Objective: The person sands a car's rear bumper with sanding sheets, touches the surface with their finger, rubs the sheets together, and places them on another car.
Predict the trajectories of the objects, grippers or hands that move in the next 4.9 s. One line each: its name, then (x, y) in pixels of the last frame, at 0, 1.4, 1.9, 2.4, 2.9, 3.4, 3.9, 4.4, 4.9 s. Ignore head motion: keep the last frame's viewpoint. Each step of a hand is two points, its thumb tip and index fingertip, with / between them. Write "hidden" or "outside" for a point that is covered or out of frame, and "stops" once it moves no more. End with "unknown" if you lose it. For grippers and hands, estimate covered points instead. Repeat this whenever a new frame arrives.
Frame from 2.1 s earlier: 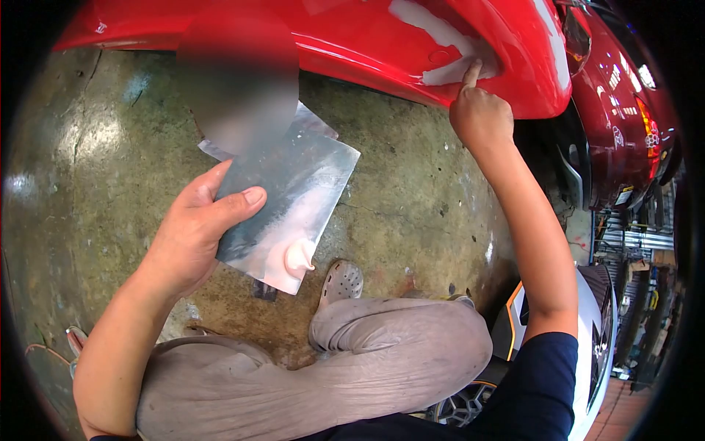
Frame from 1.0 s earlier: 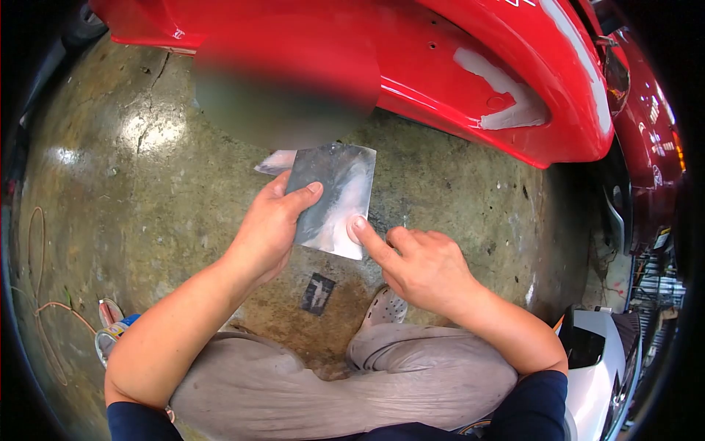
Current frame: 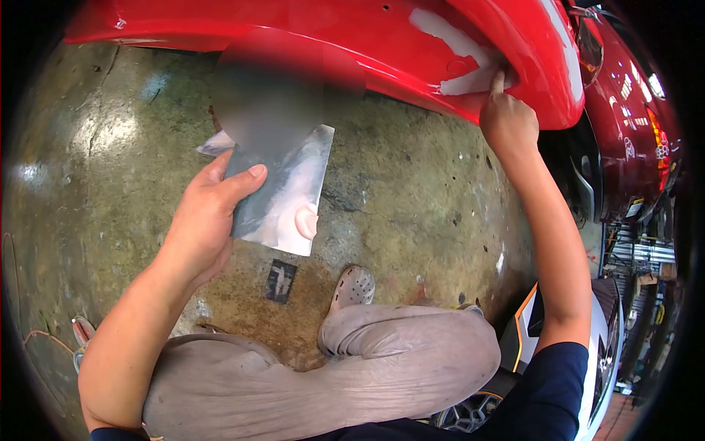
dark gray sheet with pink filler smear: (280, 190) (296, 189) (292, 193) (287, 196) (288, 195) (292, 189) (309, 192) (322, 207) (326, 208)
light gray flexible sheet: (231, 141) (244, 134) (237, 138) (231, 143) (231, 143) (240, 131) (258, 133) (275, 134) (280, 136)
left hand: (263, 165)/(273, 151) (279, 166)/(282, 146) unknown
right hand: (495, 102)/(506, 68) (502, 113)/(503, 72) (457, 120)/(471, 85) (439, 118)/(459, 88) (429, 107)/(450, 86) (458, 127)/(447, 89) (473, 118)/(447, 83) (497, 106)/(474, 77) (519, 98)/(500, 65)

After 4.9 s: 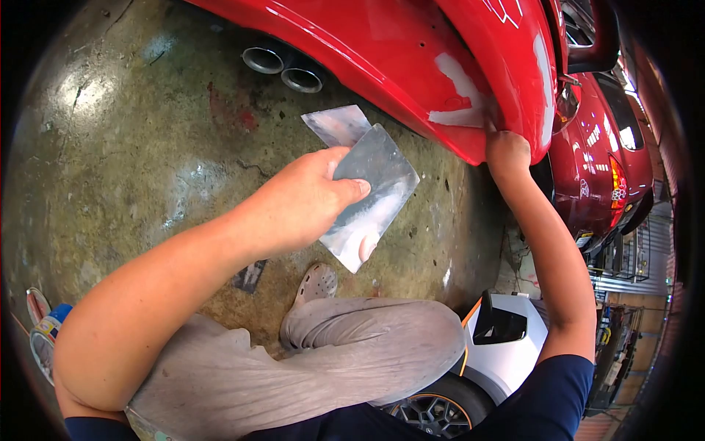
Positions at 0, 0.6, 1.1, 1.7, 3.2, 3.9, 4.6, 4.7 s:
dark gray sheet with pink filler smear: (366, 196) (363, 195) (361, 200) (343, 201) (273, 217) (273, 213) (298, 148) (296, 148)
light gray flexible sheet: (339, 129) (335, 127) (335, 134) (332, 146) (282, 170) (280, 168) (267, 107) (257, 110)
left hand: (368, 187)/(367, 184) (364, 184)/(363, 180) (361, 189)/(361, 182) (343, 193)/(344, 182) (276, 210)/(267, 197) (276, 207)/(266, 195) (293, 133)/(293, 124) (290, 136)/(290, 126)
right hand: (498, 138)/(489, 109) (489, 148)/(492, 115) (494, 143)/(498, 111) (458, 147)/(462, 140) (479, 100)/(488, 109) (456, 102)/(467, 107) (365, 224)/(347, 201) (359, 220)/(337, 196)

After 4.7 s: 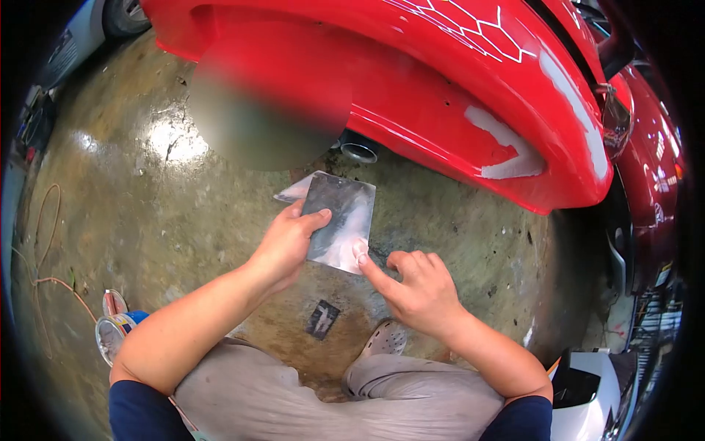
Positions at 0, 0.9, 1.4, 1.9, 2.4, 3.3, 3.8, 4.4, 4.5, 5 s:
dark gray sheet with pink filler smear: (337, 220) (354, 240) (354, 238) (356, 239) (361, 244) (364, 247) (368, 253) stops
light gray flexible sheet: (303, 191) (321, 197) (322, 196) (323, 196) (331, 200) (337, 202) (340, 205) (344, 211) stops
left hand: (328, 212)/(334, 201) (348, 226)/(354, 214) (346, 225)/(348, 213) (350, 227)/(353, 215) (353, 232)/(354, 221) (356, 238)/(360, 225) (359, 241)/(349, 225) (362, 250)/(368, 241) (360, 251)/(365, 239) (360, 249)/(358, 231)
right hand: (392, 282)/(362, 262) (525, 200)/(526, 166) (493, 212)/(491, 178) (500, 206)/(489, 173) (535, 200)/(519, 168) (541, 202)/(537, 165) (534, 203)/(534, 173) (510, 222)/(512, 205) (519, 201)/(518, 168) (519, 215)/(516, 175)

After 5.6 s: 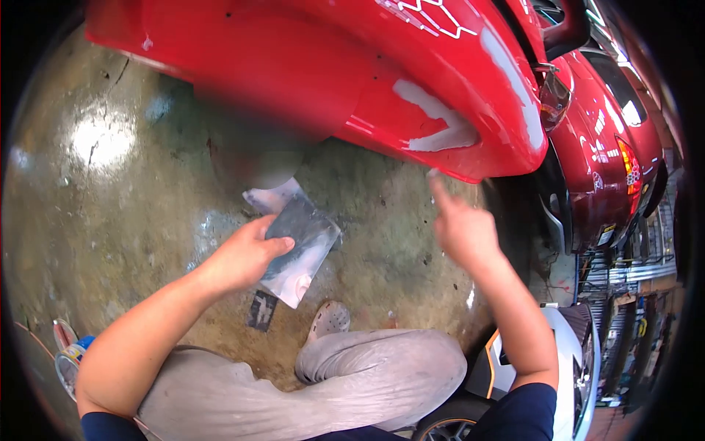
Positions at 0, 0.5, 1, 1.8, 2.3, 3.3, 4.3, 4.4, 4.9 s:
dark gray sheet with pink filler smear: (298, 249) (268, 226) (417, 315) (575, 351) (585, 318) (598, 299) (608, 158) (596, 228) (448, 432)
light gray flexible sheet: (274, 201) (250, 187) (387, 274) (562, 313) (573, 287) (557, 256) (584, 252) (595, 229) (573, 148)
left hand: (291, 243)/(296, 230) (260, 216)/(262, 206) (414, 310)/(398, 296) (588, 343)/(555, 339) (597, 309)/(570, 310) (607, 292)/(585, 293) (635, 162)/(608, 146) (619, 220)/(582, 213) (471, 435)/(409, 435)
right hand: (445, 221)/(438, 175) (344, 244)/(331, 203) (439, 332)/(435, 291) (558, 364)/(575, 340) (563, 350)/(573, 299) (566, 258)/(551, 249) (595, 261)/(574, 244) (605, 235)/(580, 220) (574, 156)/(571, 134)

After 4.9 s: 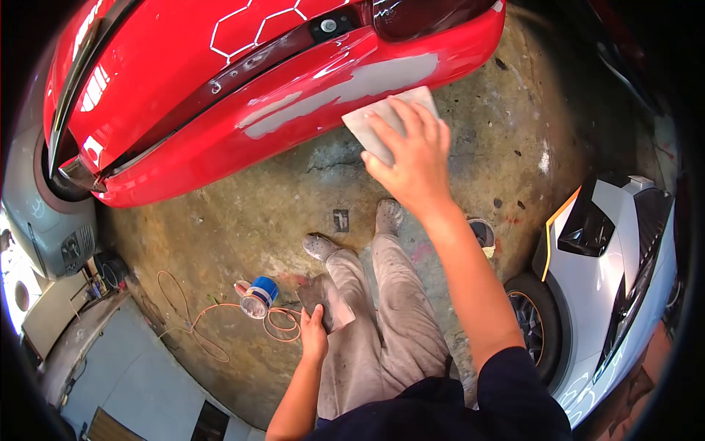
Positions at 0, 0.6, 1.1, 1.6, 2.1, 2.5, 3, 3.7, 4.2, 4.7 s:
dark gray sheet with pink filler smear: (326, 303) (316, 299) (316, 298) (317, 292) (321, 289) (326, 290) (332, 287) (333, 284) (322, 287) (310, 292)
light gray flexible sheet: (391, 125) (377, 108) (380, 111) (383, 112) (396, 110) (405, 87) (405, 86) (395, 103) (351, 104) (327, 113)
left hand: (320, 307)/(315, 299) (308, 302)/(307, 295) (309, 301)/(309, 294) (310, 296)/(309, 289) (312, 292)/(312, 287) (318, 293)/(316, 287) (324, 289)/(322, 284) (325, 285)/(321, 281) (312, 288)/(313, 283) (301, 293)/(303, 288)
right hand: (370, 155)/(371, 119) (355, 136)/(352, 109) (358, 141)/(356, 112) (362, 143)/(361, 112) (375, 135)/(376, 106) (382, 112)/(383, 82) (378, 111)/(381, 80) (373, 135)/(373, 104) (329, 136)/(324, 106) (308, 145)/(302, 114)

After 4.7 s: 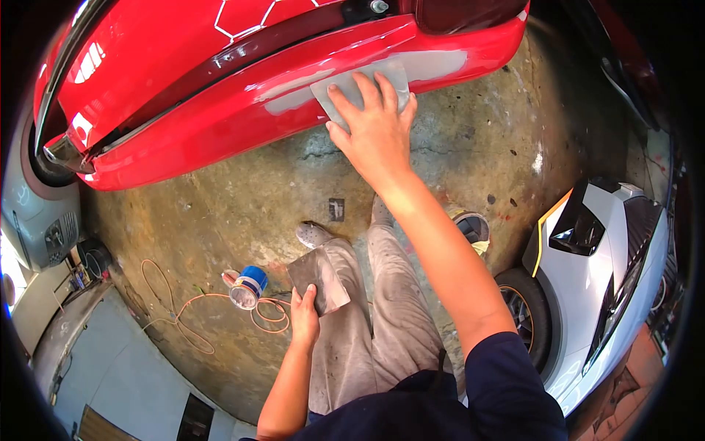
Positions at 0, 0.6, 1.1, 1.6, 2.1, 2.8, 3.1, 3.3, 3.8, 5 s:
dark gray sheet with pink filler smear: (318, 282) (301, 285) (285, 288) (275, 292) (261, 269) (332, 256) (328, 235) (359, 254) (357, 258) (366, 260)
light gray flexible sheet: (360, 94) (338, 104) (316, 111) (295, 115) (314, 197) (402, 257) (461, 171) (474, 93) (466, 84) (462, 94)
left hand: (310, 284)/(309, 278) (293, 288)/(294, 281) (276, 291)/(278, 284) (265, 295)/(268, 287) (250, 274)/(253, 261) (325, 273)/(325, 253) (322, 260)/(310, 240) (353, 269)/(345, 254) (352, 273)/(346, 261) (363, 274)/(356, 263)
right hand: (336, 126)/(334, 92) (312, 132)/(313, 99) (292, 140)/(291, 107) (276, 143)/(272, 112) (296, 221)/(301, 184) (392, 303)/(387, 264) (437, 205)/(445, 167) (450, 114)/(456, 85) (444, 107)/(448, 78) (437, 111)/(448, 82)

